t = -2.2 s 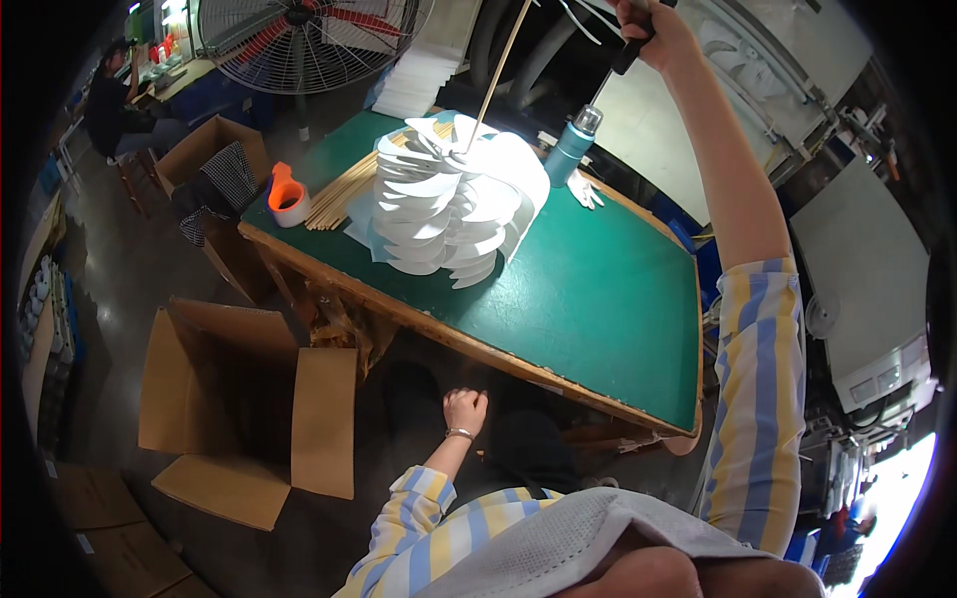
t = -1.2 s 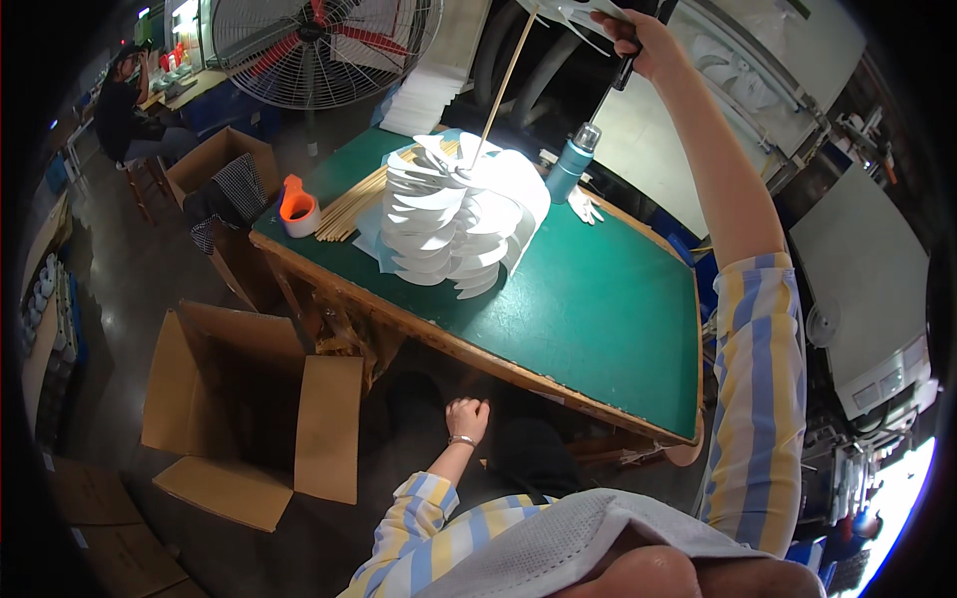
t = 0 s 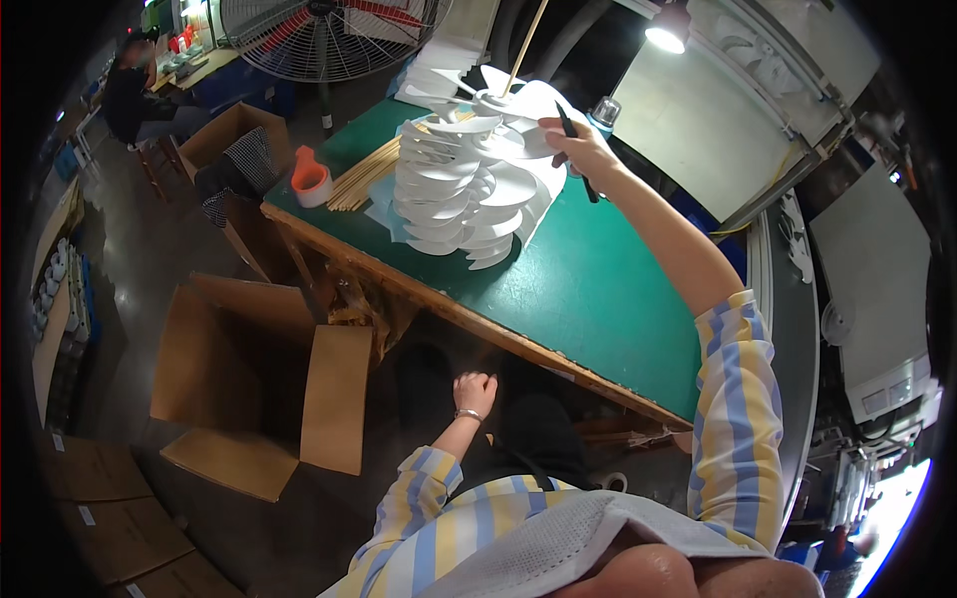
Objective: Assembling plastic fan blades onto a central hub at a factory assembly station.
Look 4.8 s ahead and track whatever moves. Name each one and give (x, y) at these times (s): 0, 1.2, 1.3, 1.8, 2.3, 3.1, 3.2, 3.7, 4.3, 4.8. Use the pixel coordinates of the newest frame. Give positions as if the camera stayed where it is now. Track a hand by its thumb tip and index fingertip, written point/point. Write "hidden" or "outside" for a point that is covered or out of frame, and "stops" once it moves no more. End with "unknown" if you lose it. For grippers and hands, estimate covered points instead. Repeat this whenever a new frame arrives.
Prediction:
white plastic fan blade: (501, 103) (492, 129) (480, 124) (486, 130) stops
black trimming knife: (577, 152) (561, 184) (548, 186) (608, 197) (694, 263) (737, 326) (741, 322) (761, 326) stops
left hand: (494, 378)/(487, 387) (494, 379)/(486, 387) (492, 380)/(484, 387) (497, 380)/(491, 388) (498, 381)/(490, 388) (558, 382)/(547, 383) (576, 367)/(568, 366) (609, 363)/(611, 339) stops
right hand: (544, 137)/(537, 126) (528, 174)/(524, 155) (523, 177)/(519, 153) (585, 181)/(581, 170) (696, 224)/(688, 223) (745, 310)/(738, 305) (746, 299)/(739, 294) (765, 303)/(762, 304) (772, 311)/(765, 299) (775, 309)/(769, 298)

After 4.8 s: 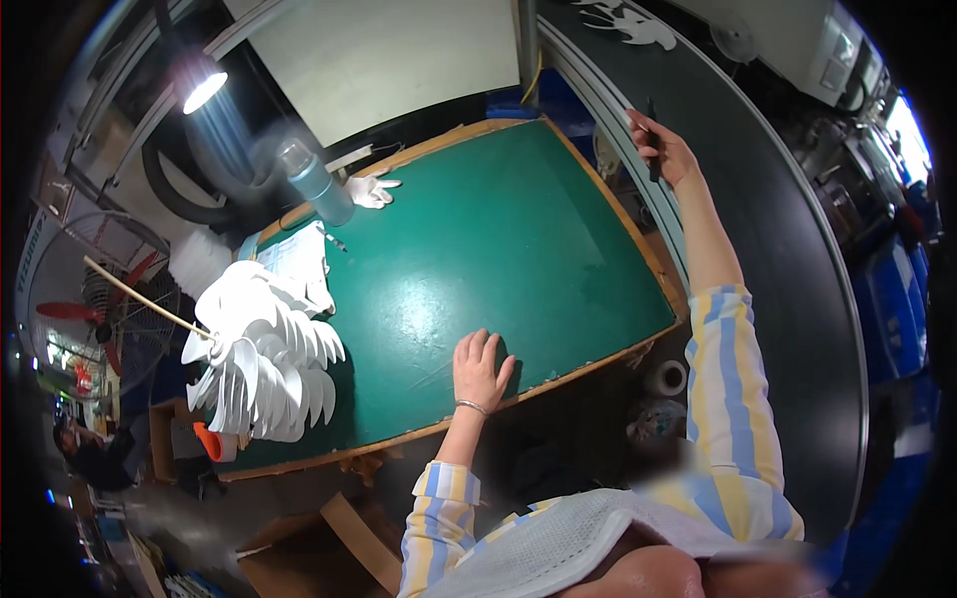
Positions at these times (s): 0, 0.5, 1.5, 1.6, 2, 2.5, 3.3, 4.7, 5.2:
black trimming knife: (653, 144) (643, 143) (641, 142) (645, 144) (640, 139) (641, 139) (642, 140) (628, 143) (653, 145)
left hand: (509, 360)/(495, 337) (505, 361)/(493, 338) (503, 321)/(512, 329) (512, 322)/(552, 347) (538, 368)/(579, 513) (552, 368)/(612, 521) (561, 366)/(620, 501) (537, 457)/(535, 451) (533, 482)/(522, 446)
right hand: (644, 121)/(628, 114) (638, 120)/(623, 117) (626, 119)/(611, 115) (635, 123)/(620, 120) (632, 120)/(615, 117) (632, 121)/(615, 118) (630, 121)/(613, 118) (617, 120)/(599, 113) (643, 124)/(627, 116)

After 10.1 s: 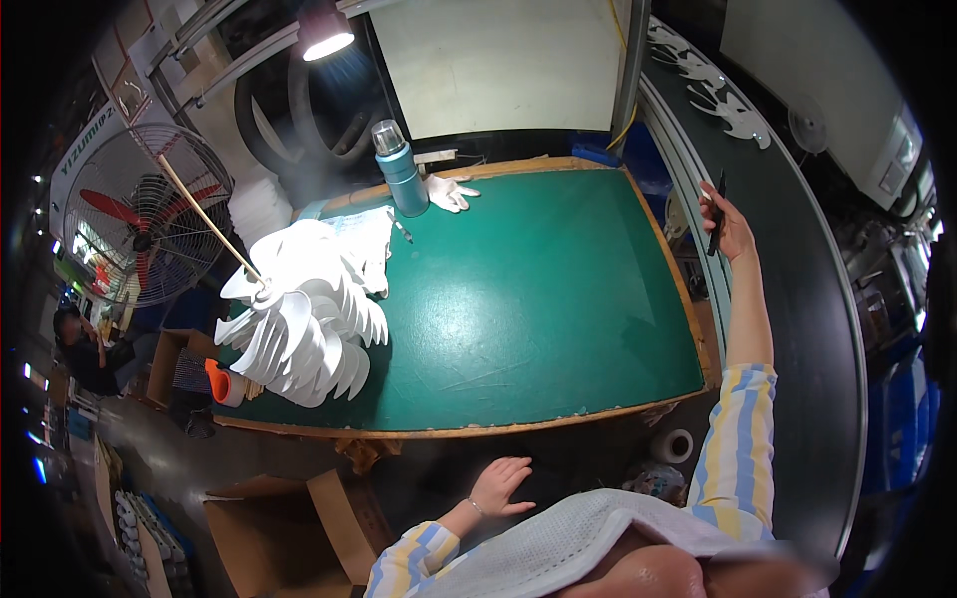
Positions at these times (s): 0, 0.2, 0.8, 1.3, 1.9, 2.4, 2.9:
left hand: (534, 503)/(529, 473) (535, 503)/(530, 471) (534, 504)/(528, 472) (539, 503)/(533, 470) (550, 502)/(544, 474) (558, 500)/(553, 475) (577, 498)/(571, 483)

